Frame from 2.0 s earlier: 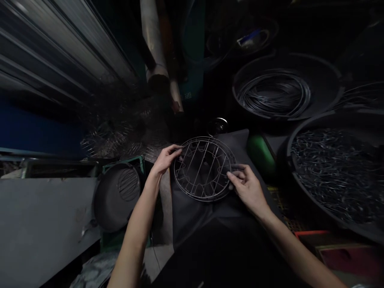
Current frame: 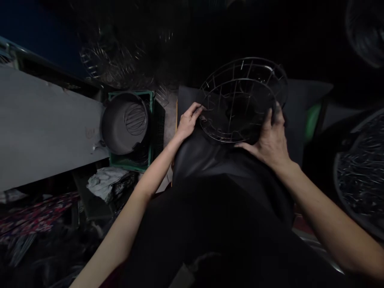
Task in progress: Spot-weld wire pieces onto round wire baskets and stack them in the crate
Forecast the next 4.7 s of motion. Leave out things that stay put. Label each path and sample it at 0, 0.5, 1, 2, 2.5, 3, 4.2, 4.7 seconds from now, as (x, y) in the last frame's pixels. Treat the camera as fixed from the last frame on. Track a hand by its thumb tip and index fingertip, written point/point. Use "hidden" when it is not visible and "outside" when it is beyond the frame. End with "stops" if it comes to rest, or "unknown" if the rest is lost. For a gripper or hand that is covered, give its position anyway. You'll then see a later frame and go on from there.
round wire basket: (241, 100) (238, 101) (254, 101) (238, 108) (242, 107) (238, 107) (245, 80) (243, 82)
left hand: (203, 108)/(205, 110) (207, 103)/(192, 83) (229, 110)/(243, 21) (220, 113)/(220, 81) (225, 113)/(229, 79) (221, 112)/(223, 80) (220, 97)/(230, 59) (224, 95)/(233, 64)
right hand: (237, 141)/(262, 107) (237, 136)/(256, 109) (254, 133)/(252, 119) (261, 121)/(249, 114) (263, 119)/(257, 118) (260, 117)/(249, 118) unknown

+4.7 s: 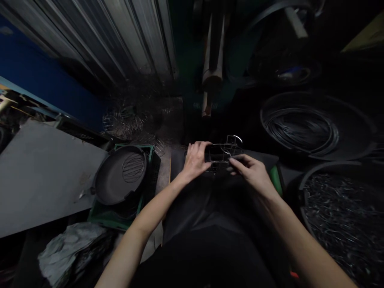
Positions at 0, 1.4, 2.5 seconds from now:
round wire basket: (218, 155) (210, 127) (210, 121)
short wire piece: (227, 154) (209, 127) (209, 122)
left hand: (209, 160)/(211, 145) (201, 136)/(202, 122) (202, 131)/(201, 117)
right hand: (231, 159)/(232, 160) (211, 134)/(210, 132) (210, 127)/(209, 126)

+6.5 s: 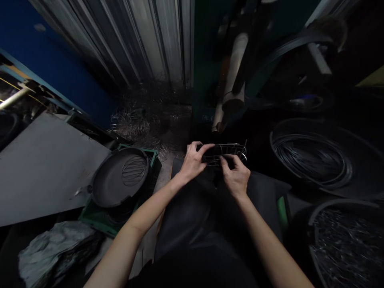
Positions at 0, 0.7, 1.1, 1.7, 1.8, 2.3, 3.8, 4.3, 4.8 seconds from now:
round wire basket: (221, 154) (221, 143) (221, 141) (222, 138) (221, 138) (221, 139) (225, 176) (228, 173) (227, 162)
short wire piece: (221, 152) (220, 143) (220, 140) (220, 138) (221, 138) (221, 139) hidden hidden hidden
short wire piece: hidden hidden hidden hidden hidden hidden hidden (268, 199) (231, 163)
left hand: (205, 160)/(213, 145) (205, 150)/(211, 137) (205, 148)/(212, 135) (204, 146)/(212, 133) (204, 145)/(212, 132) (206, 144)/(211, 132) (209, 180)/(207, 159) (210, 174)/(221, 158) (208, 167)/(221, 154)
right hand: (221, 157)/(221, 156) (220, 149)/(220, 148) (220, 147)/(220, 147) (220, 145)/(220, 145) (220, 144)/(220, 144) (220, 144)/(219, 143) (355, 234)/(348, 234) (267, 203)/(272, 193) (234, 167)/(233, 170)

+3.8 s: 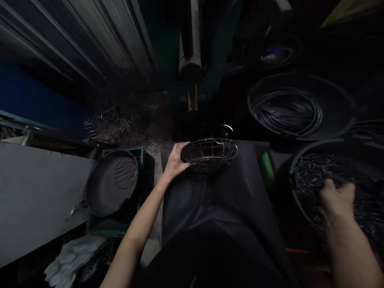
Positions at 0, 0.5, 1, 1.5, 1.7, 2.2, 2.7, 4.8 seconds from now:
round wire basket: (209, 154) (211, 150) (207, 140) (200, 131) (198, 128) (194, 118) (193, 116) (209, 151)
short wire piece: hidden (252, 163) (210, 140) (199, 130) (198, 128) (196, 118) (194, 115) hidden
left hand: (195, 162)/(189, 142) (195, 156)/(201, 137) (191, 150)/(199, 134) (185, 142)/(192, 127) (183, 138)/(190, 124) (182, 129)/(188, 116) (182, 125)/(188, 112) (195, 160)/(193, 138)
right hand: (326, 171)/(322, 172) (251, 167)/(254, 157) (212, 143)/(214, 146) (200, 135)/(201, 135) (198, 132)/(199, 132) (197, 125)/(197, 124) (195, 121)/(196, 121) unknown

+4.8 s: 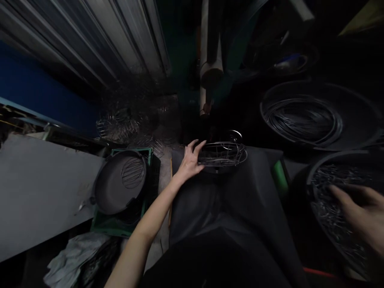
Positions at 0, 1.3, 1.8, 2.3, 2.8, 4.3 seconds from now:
round wire basket: (220, 155) (210, 132) (212, 123) (209, 120) (208, 120) (215, 146)
short wire piece: hidden (207, 132) (209, 123) (207, 120) (207, 120) hidden
left hand: (204, 164)/(204, 141) (194, 140)/(200, 127) (196, 134)/(202, 119) (196, 129)/(200, 115) (195, 129)/(201, 115) (202, 153)/(203, 137)

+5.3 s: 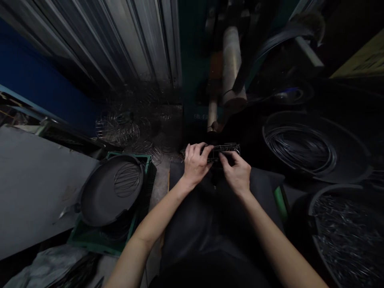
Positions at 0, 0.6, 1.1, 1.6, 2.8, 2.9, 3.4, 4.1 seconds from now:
round wire basket: (215, 154) (214, 142) (216, 139) (217, 137) (219, 172) (220, 170) (222, 170) (215, 149)
short wire piece: (220, 150) (219, 142) (219, 137) (219, 138) hidden hidden hidden hidden
left hand: (209, 160)/(212, 146) (209, 151)/(211, 138) (211, 146)/(213, 133) (211, 146)/(212, 133) (207, 180)/(202, 157) (204, 178)/(200, 157) (207, 174)/(206, 156) (201, 159)/(195, 143)
right hand: (221, 154)/(219, 153) (219, 147)/(218, 146) (220, 141)/(219, 141) (220, 144)/(219, 142) (316, 224)/(332, 239) (323, 225)/(339, 242) (300, 201)/(297, 203) (221, 148)/(222, 149)

